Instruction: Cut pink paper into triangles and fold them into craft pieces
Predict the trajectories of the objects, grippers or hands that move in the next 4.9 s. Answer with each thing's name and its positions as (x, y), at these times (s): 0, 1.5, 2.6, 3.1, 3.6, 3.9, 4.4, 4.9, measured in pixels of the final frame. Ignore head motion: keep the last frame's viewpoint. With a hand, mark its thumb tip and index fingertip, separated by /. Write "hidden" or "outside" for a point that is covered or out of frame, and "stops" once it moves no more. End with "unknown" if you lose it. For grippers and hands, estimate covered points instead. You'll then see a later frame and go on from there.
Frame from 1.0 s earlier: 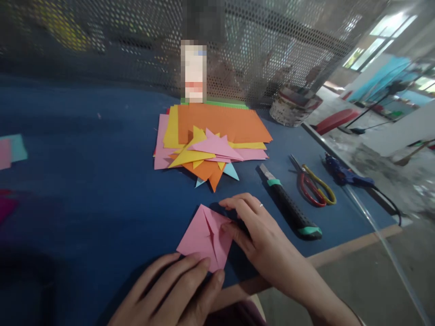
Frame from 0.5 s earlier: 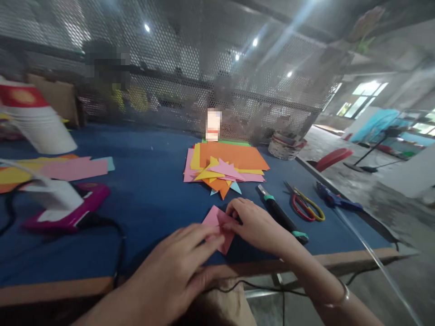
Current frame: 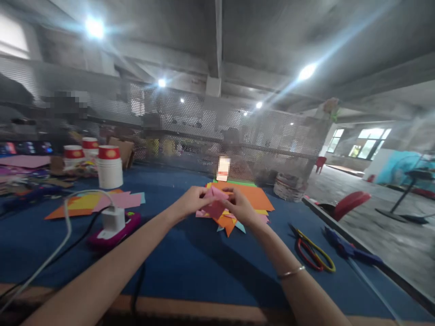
right hand: (217, 201)/(217, 196) (215, 212)/(217, 210) (217, 210)/(217, 207) (217, 211)/(217, 210) (217, 212)/(216, 211) (218, 209)/(217, 209) (221, 207)/(220, 208) (223, 207)/(221, 208)

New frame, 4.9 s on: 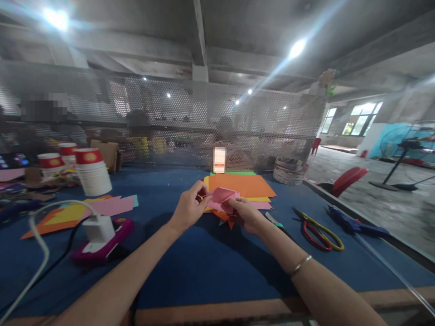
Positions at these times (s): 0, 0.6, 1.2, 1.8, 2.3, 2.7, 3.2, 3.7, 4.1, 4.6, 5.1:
folded pink paper piece: (222, 199) (220, 199) (219, 200) (221, 202) (220, 207) (219, 207) (221, 203) (218, 202) (215, 207) (212, 204) (208, 198)
left hand: (212, 196)/(207, 195) (210, 204)/(218, 193) (212, 201)/(217, 199) (214, 203)/(216, 205) (213, 205)/(217, 198) (211, 208)/(213, 211) (216, 209)/(215, 213) (218, 205)/(219, 203) (213, 204)/(216, 202) (210, 202)/(213, 196) (208, 198)/(210, 194)
right hand: (223, 199)/(221, 201) (222, 200)/(221, 201) (220, 200)/(219, 199) (216, 205)/(216, 203) (215, 210)/(215, 207) (218, 202)/(218, 198) (216, 202)/(216, 200) unknown

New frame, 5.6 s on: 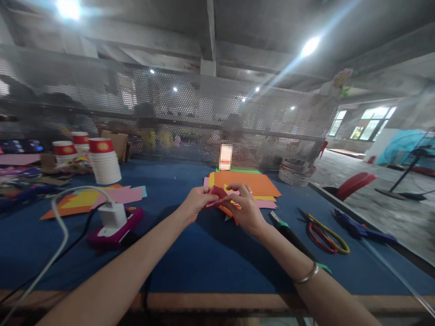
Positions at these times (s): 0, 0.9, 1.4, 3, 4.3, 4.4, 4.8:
folded pink paper piece: (217, 196) (226, 198) (222, 200) (222, 192) (224, 187) (224, 187) (222, 184)
left hand: (221, 199)/(223, 194) (228, 199)/(228, 196) (225, 202)/(227, 197) (228, 197)/(222, 203) (216, 190)/(214, 197) (215, 190)/(213, 196) (211, 189)/(210, 195)
right hand: (223, 200)/(224, 196) (224, 198)/(224, 193) (222, 200)/(222, 198) (223, 201)/(224, 199) (229, 195)/(230, 193) (229, 195)/(231, 192) (232, 192)/(232, 189)

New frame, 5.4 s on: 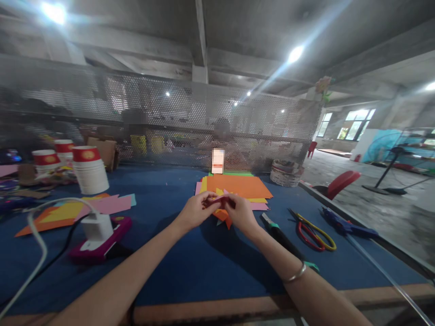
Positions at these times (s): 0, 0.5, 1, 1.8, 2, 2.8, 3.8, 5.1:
left hand: (219, 203)/(218, 199) (209, 207)/(213, 204) (213, 206)/(213, 205) (209, 205)/(213, 206) (210, 202)/(214, 203) (210, 200)/(212, 205) (212, 201)/(210, 207) (214, 200)/(215, 199)
right hand: (217, 200)/(218, 197) (213, 207)/(215, 203) (212, 207)/(215, 202) (210, 208)/(213, 203) (211, 208)/(214, 204) (214, 204)/(218, 201) (217, 203)/(219, 199) (211, 202)/(214, 200)

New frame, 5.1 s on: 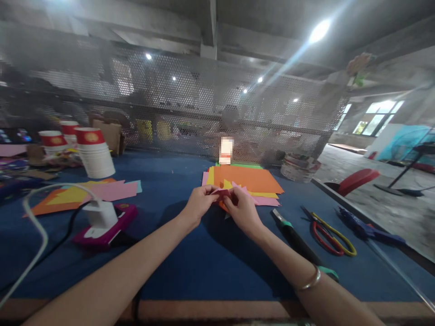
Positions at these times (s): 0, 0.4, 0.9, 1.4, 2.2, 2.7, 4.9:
folded pink paper piece: (222, 193) (225, 190) (223, 192) (223, 193) (221, 197) (220, 201) (197, 192)
left hand: (224, 194)/(225, 192) (225, 191)/(227, 192) (225, 193)/(223, 190) (226, 195)/(222, 190) (217, 202)/(226, 193) (229, 193)/(226, 199) (199, 180)/(199, 185)
right hand: (221, 195)/(223, 193) (222, 190)/(223, 190) (223, 190)/(223, 190) (223, 188)/(222, 188) (227, 187)/(224, 188) (224, 194)/(223, 195) (231, 191)/(232, 187)

